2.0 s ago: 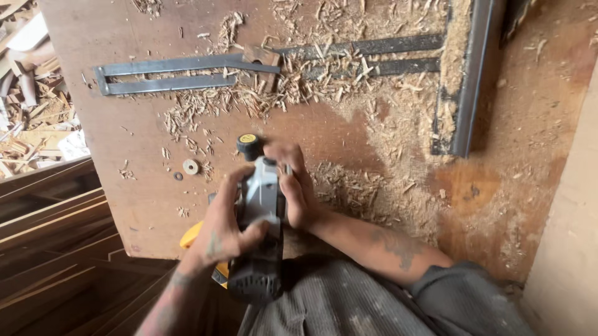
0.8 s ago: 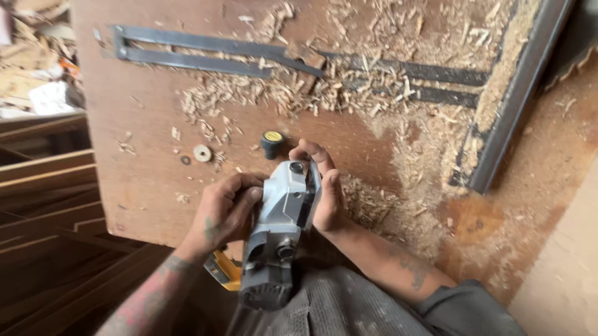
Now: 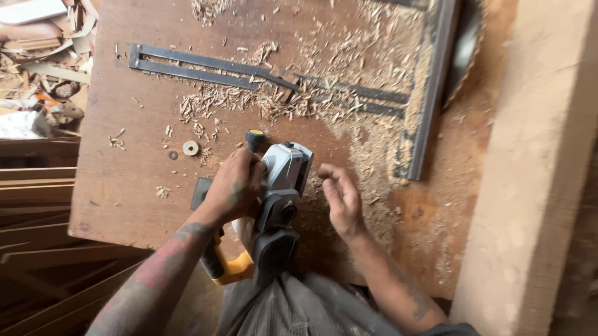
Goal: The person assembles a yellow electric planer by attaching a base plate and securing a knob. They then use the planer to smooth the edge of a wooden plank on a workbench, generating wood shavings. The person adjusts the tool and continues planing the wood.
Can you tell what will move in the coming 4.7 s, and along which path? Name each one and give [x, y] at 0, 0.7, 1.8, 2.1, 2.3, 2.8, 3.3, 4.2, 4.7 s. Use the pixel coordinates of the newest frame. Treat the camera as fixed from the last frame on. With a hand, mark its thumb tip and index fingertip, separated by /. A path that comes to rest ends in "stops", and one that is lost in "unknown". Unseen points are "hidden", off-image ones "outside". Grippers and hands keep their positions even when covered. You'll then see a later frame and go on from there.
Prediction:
yellow and grey electric planer: [264, 210] [285, 235] [188, 211] [190, 199] [212, 203] [229, 210] [230, 213] [233, 225] [233, 225]
black knob with yellow label: [255, 140] [255, 140] [255, 140] [255, 140] [260, 153] [260, 162] [259, 170] [228, 167] [303, 218]
left hand: [264, 165]/[254, 163] [293, 172]/[280, 174] [134, 163]/[123, 136] [118, 140]/[107, 112] [166, 132]/[172, 100] [192, 139]/[203, 121] [183, 144]/[191, 121] [121, 155]/[117, 113] [107, 160]/[99, 136]
right hand: [327, 181]/[321, 169] [347, 275]/[344, 261] [204, 164]/[212, 144] [204, 179]/[233, 158] [189, 255]/[218, 237] [208, 253]/[230, 247] [209, 259]/[227, 255] [188, 232]/[222, 210] [186, 224]/[201, 195]

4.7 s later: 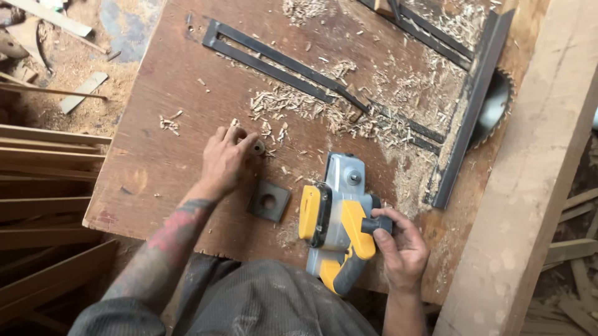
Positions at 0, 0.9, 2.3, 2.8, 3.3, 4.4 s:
black knob with yellow label: [377, 225] [379, 246] [369, 247] [369, 245] stops
pale round washer: [258, 147] [324, 172] [348, 185] [347, 186] [345, 187] [351, 187]
left hand: [254, 158]/[257, 136] [338, 179]/[348, 178] [362, 198]/[370, 190] [365, 195]/[369, 182] [359, 199]/[365, 178] [361, 195]/[364, 179]
right hand: [378, 230]/[385, 208] [407, 260]/[409, 242] [397, 256]/[401, 239] [396, 252]/[399, 235] stops

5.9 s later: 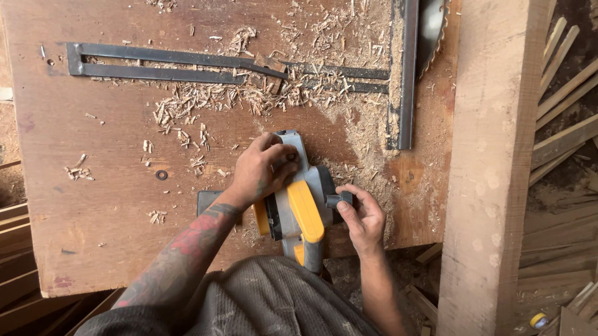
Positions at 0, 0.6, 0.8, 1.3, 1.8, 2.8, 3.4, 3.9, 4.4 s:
yellow and grey electric planer: [293, 203] [293, 203] [293, 203] [293, 203] [293, 203] [283, 195] [289, 192] [281, 163] [269, 143]
black knob with yellow label: [340, 200] [338, 195] [339, 192] [340, 191] [339, 197] [277, 144] hidden hidden [265, 103]
pale round washer: [292, 159] [288, 157] [290, 154] [290, 154] [287, 151] [280, 145] hidden hidden hidden
left hand: [294, 167]/[292, 149] [287, 176]/[285, 150] [227, 170]/[221, 153] [165, 176]/[164, 172] [291, 166]/[296, 155] [250, 150]/[247, 123] [273, 134]/[274, 113] [260, 117]/[266, 107] [243, 97]/[247, 94]
right hand: [342, 204]/[345, 186] [339, 197]/[343, 181] [341, 193]/[345, 178] [341, 192]/[345, 176] [341, 198]/[345, 182] [279, 156]/[271, 131] [234, 144]/[232, 98] [213, 115]/[212, 77] [269, 61]/[304, 62]

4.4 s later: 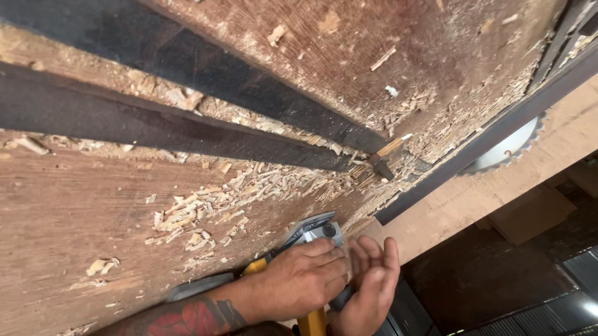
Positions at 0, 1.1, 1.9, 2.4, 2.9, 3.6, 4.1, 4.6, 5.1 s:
yellow and grey electric planer: [299, 280] [288, 286] [290, 288] [286, 303] [285, 309] [282, 316] [279, 314] outside [269, 303]
black knob with yellow label: [342, 297] hidden [326, 307] [325, 325] [332, 319] [328, 320] [329, 321] [320, 315] [315, 309]
left hand: [330, 293]/[332, 281] [321, 307]/[328, 294] [320, 302]/[326, 293] [317, 312]/[327, 298] [317, 312]/[324, 301] [318, 319]/[349, 281] [319, 317]/[352, 275] outside/[352, 318] outside
right hand: [379, 272]/[390, 243] [311, 309]/[328, 268] [345, 275]/[364, 242] outside/[336, 310] [335, 320]/[327, 304] [312, 334]/[342, 302] [313, 330]/[337, 303] [317, 327]/[336, 306] outside/[309, 334]

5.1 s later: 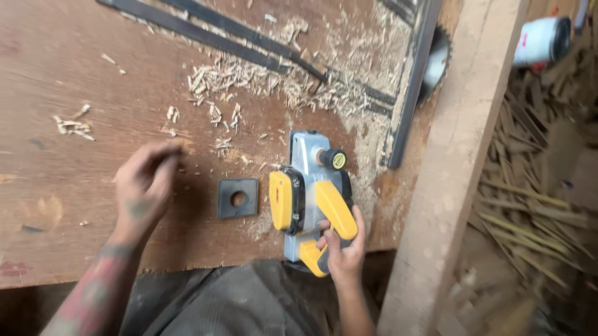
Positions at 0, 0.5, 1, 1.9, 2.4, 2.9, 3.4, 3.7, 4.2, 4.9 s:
yellow and grey electric planer: [310, 203] [370, 197] [378, 202] [379, 204] [379, 204] [363, 203] [355, 219] [367, 231] [404, 282] [417, 289]
black knob with yellow label: [333, 159] hidden hidden hidden hidden [397, 164] [377, 176] [400, 208] [426, 261] [432, 271]
pale round washer: [319, 157] hidden hidden hidden hidden hidden [361, 175] [382, 205] [399, 237] [425, 287]
left hand: [173, 156]/[178, 145] [273, 238]/[274, 228] [358, 265]/[348, 231] [365, 269]/[355, 225] [365, 270]/[359, 229] [310, 177]/[316, 177] [323, 118]/[362, 128] [356, 167]/[381, 174] outside/[445, 302] [391, 324]/[428, 284]
right hand: [328, 231]/[352, 207] [413, 213]/[390, 207] [415, 208]/[392, 203] [416, 210]/[393, 200] [413, 208]/[392, 199] [410, 216]/[393, 202] [394, 244]/[396, 216] [407, 243]/[400, 221] [411, 226]/[394, 212] outside/[420, 298]

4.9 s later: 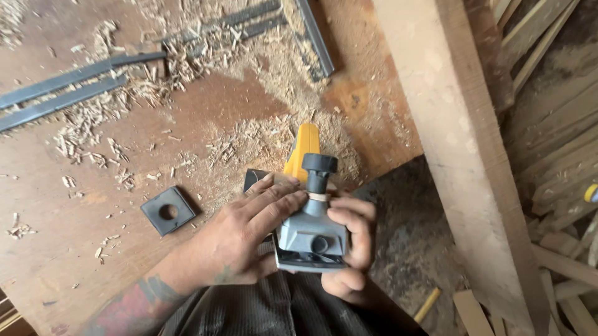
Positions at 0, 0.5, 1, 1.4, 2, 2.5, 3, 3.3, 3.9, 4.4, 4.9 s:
yellow and grey electric planer: [301, 205] [291, 208] [290, 213] [281, 213] [275, 194] [277, 189] [274, 205] [275, 203] [267, 202] [274, 195] [311, 208]
black knob with yellow label: [319, 171] [310, 172] [301, 173] [295, 169] [297, 166] [298, 155] [293, 166] [291, 166] [285, 164] [296, 158] [335, 166]
pale round washer: [317, 196] [307, 198] [300, 200] [295, 196] [295, 192] [297, 182] [292, 193] [291, 194] [285, 190] [291, 184] [329, 190]
left hand: [286, 262]/[300, 193] [279, 252]/[285, 205] [272, 263]/[281, 211] [267, 261]/[272, 205] [260, 257]/[269, 197] [270, 244]/[274, 188] [265, 253]/[272, 202] [264, 255]/[272, 204] [279, 301]/[270, 214] [268, 239]/[286, 214] [305, 252]/[310, 202]
right hand: [366, 290]/[333, 211] [368, 308]/[331, 214] [372, 281]/[330, 217] [366, 290]/[325, 211] [364, 305]/[319, 210] [366, 260]/[324, 200] [342, 255]/[318, 209] [340, 247]/[322, 208] [337, 250]/[317, 205] [314, 286]/[313, 201] [322, 251]/[347, 198]

